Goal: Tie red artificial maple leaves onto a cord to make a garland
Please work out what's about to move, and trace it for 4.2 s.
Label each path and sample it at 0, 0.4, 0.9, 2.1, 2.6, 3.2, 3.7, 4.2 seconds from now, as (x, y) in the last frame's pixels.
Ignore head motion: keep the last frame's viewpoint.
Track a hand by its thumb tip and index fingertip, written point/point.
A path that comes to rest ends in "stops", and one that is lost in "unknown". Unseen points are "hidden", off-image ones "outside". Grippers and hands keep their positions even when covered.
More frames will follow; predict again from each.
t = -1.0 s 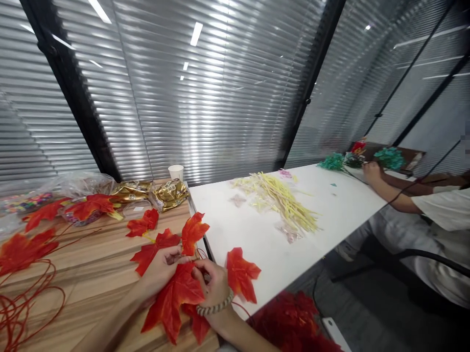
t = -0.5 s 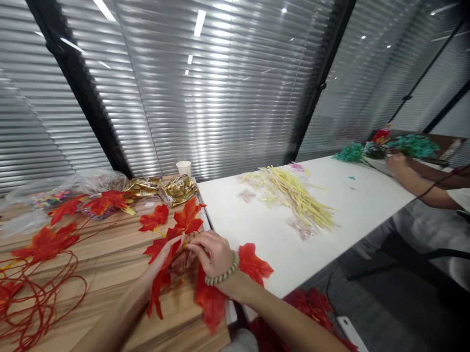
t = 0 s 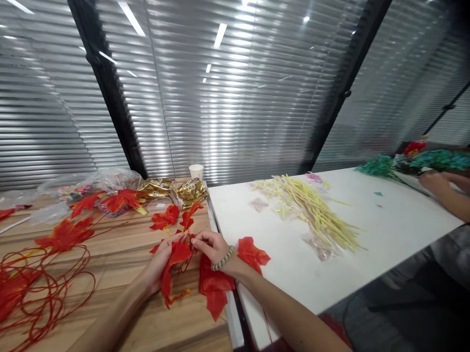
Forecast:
bunch of red artificial maple leaves on a cord: (178, 256) (184, 260) (187, 264) (188, 264) stops
left hand: (193, 241)/(191, 243) (195, 244)/(193, 241) (194, 240)/(188, 251) (194, 251)/(193, 243) (197, 253)/(195, 248) (197, 252)/(195, 251) (197, 249)/(193, 254) (192, 249)/(192, 257)
right hand: (193, 240)/(195, 250) (193, 245)/(192, 252) (194, 247)/(195, 253) (195, 243)/(197, 250) (195, 242)/(198, 250) (197, 245)/(199, 251) (196, 245)/(200, 252) (200, 246)/(201, 251)

